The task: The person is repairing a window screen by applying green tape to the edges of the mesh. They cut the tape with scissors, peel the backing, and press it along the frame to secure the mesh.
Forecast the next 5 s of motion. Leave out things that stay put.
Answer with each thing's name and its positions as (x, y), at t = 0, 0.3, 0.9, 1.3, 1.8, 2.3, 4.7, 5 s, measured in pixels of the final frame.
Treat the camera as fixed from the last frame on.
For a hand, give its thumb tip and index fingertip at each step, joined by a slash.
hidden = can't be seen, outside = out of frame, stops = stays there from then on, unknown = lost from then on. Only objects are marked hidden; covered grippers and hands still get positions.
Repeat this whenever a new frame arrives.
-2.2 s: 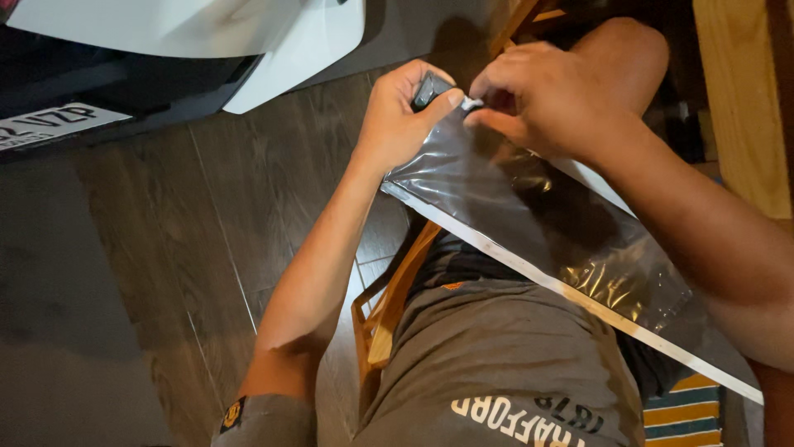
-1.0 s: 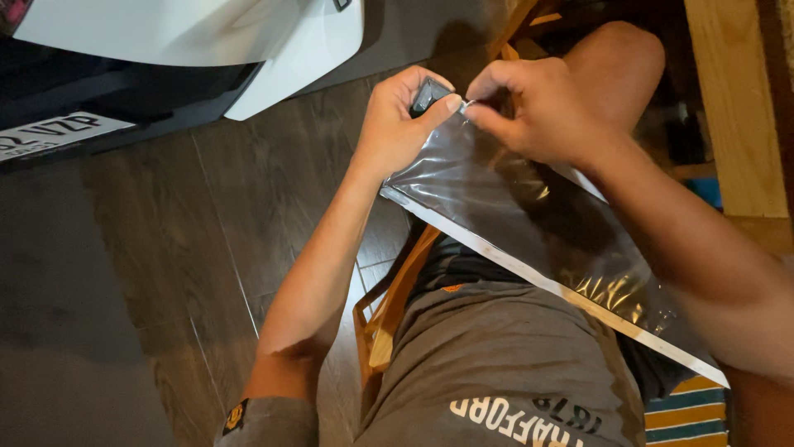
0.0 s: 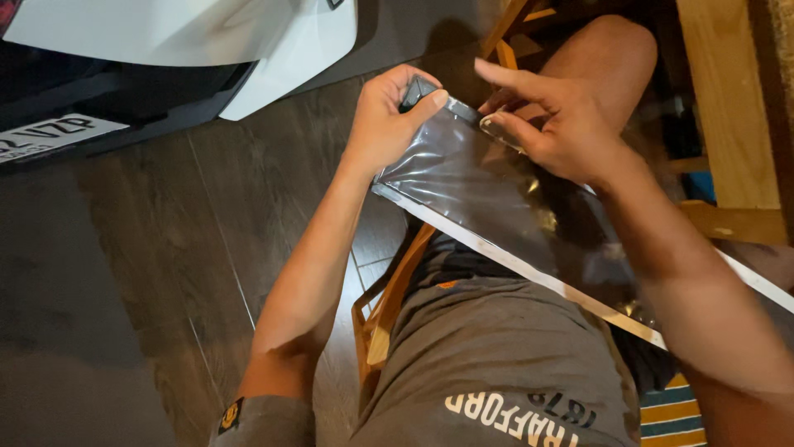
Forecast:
long clear plastic screen sheet with white edges: (573, 236) (570, 238) (571, 241) (575, 239) (574, 240) (574, 241) (684, 312) (700, 318)
left hand: (449, 89)/(445, 85) (449, 93)/(446, 88) (451, 90)/(446, 85) (451, 85)/(447, 81) (453, 86)/(448, 81) (450, 86)/(447, 80) (523, 123)/(513, 112) (537, 85)/(540, 75)
right hand: (491, 119)/(482, 92) (506, 159)/(476, 123) (498, 141)/(488, 121) (503, 158)/(472, 116) (495, 148)/(488, 124) (503, 155)/(490, 134) (705, 374)/(699, 374) outside

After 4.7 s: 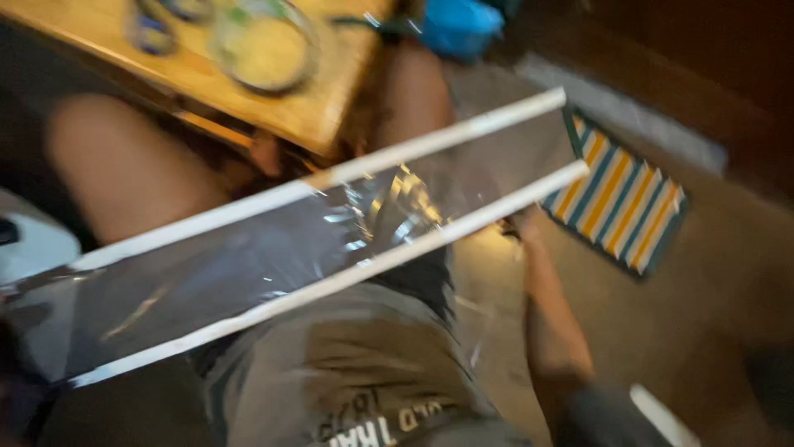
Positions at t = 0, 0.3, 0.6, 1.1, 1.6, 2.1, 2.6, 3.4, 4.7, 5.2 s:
long clear plastic screen sheet with white edges: (341, 226) (300, 247) (267, 257) (197, 280) (199, 282) (199, 274) (198, 273) (206, 270) (189, 286) (206, 277)
short strip of green tape: (372, 25) (372, 25) (373, 10) (168, 155) outside outside outside outside outside outside
left hand: (19, 268)/(14, 264) outside outside outside outside outside outside outside outside outside
right hand: (509, 192)/(510, 194) (611, 59)/(592, 75) outside/(410, 16) unknown

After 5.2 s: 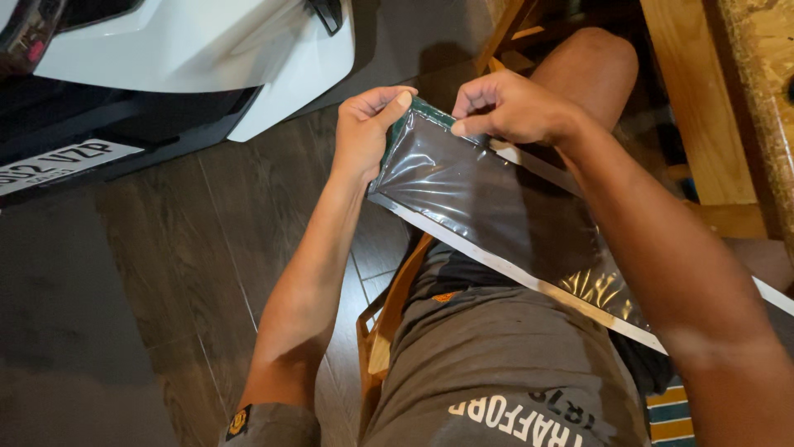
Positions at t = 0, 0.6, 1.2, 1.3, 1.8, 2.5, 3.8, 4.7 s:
long clear plastic screen sheet with white edges: (577, 251) (577, 253) (604, 265) (613, 263) (616, 262) (606, 264) stops
short strip of green tape: (442, 119) (450, 126) (457, 128) (465, 133) (475, 141) (467, 139) stops
left hand: (417, 81)/(424, 77) (435, 91)/(437, 95) (431, 91)/(417, 56) (459, 117)/(454, 82) (481, 149)/(489, 135) (480, 149)/(486, 140) (480, 145)/(485, 132) (476, 146)/(483, 134)
right hand: (433, 132)/(439, 131) (419, 130)/(418, 130) (515, 173)/(532, 134) (500, 170)/(513, 135) (500, 154)/(501, 144) (495, 160)/(497, 145) (495, 155)/(498, 134) (490, 156)/(493, 147)

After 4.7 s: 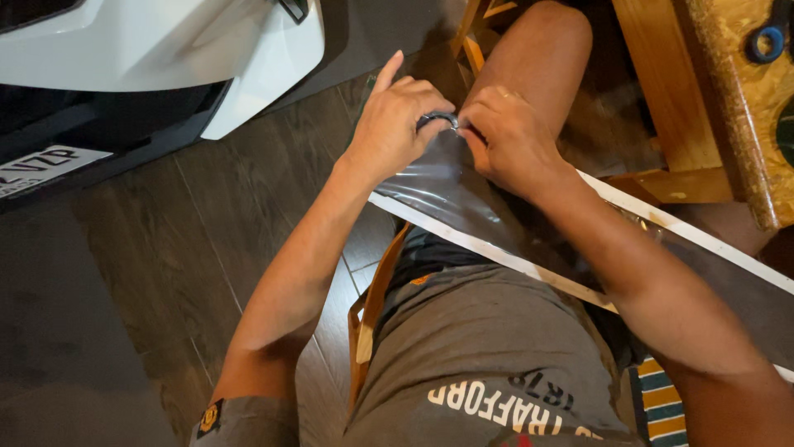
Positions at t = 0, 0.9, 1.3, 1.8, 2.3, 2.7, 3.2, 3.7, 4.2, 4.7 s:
right hand: (460, 134)/(461, 124) (464, 137)/(463, 120) (462, 129)/(467, 112) (460, 136)/(460, 123) (463, 135)/(464, 115) (469, 139)/(465, 127) (470, 140)/(471, 122) (490, 144)/(466, 118) (486, 145)/(482, 133) (485, 145)/(467, 114)

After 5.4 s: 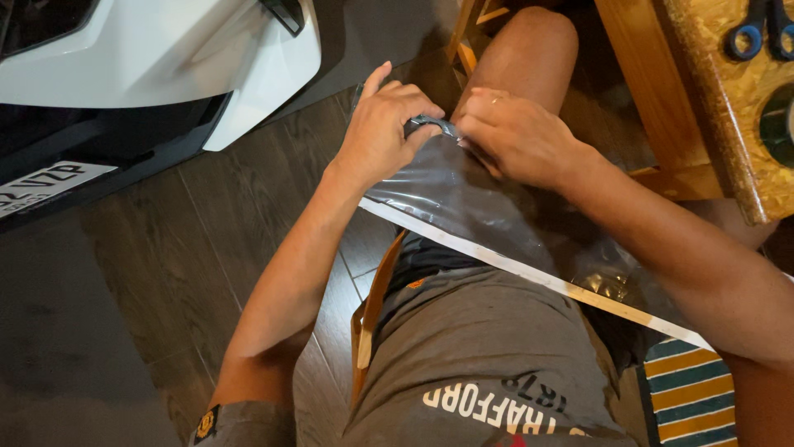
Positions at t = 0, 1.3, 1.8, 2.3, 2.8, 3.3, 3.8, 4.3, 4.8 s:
short strip of green tape: (418, 120) (414, 122) (415, 119) (419, 121) (420, 123) (421, 123) (414, 128) (399, 121) (383, 115)
left hand: (438, 132)/(441, 117) (435, 131)/(438, 118) (439, 132)/(440, 117) (442, 133)/(443, 118) (445, 136)/(445, 122) (444, 135)/(446, 122) (442, 142)/(441, 127) (459, 135)/(450, 131) (487, 151)/(467, 153)
right hand: (463, 150)/(461, 133) (476, 168)/(456, 136) (473, 156)/(472, 128) (463, 147)/(485, 159) (487, 142)/(486, 156) (473, 145)/(485, 152) (489, 155)/(471, 155) (491, 131)/(492, 165) (497, 164)/(493, 171)

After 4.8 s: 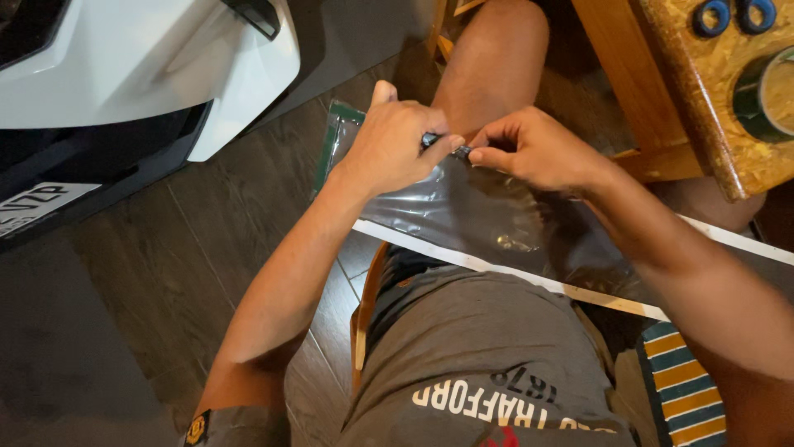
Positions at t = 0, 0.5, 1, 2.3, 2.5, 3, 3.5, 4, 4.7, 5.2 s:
right hand: (470, 156)/(468, 162) (478, 127)/(478, 158) (482, 171)/(475, 175) (502, 172)/(489, 176) (501, 168)/(485, 175) (497, 171)/(497, 179) (508, 169)/(492, 178) (507, 179)/(503, 180) (517, 189)/(494, 155) (515, 202)/(498, 164)

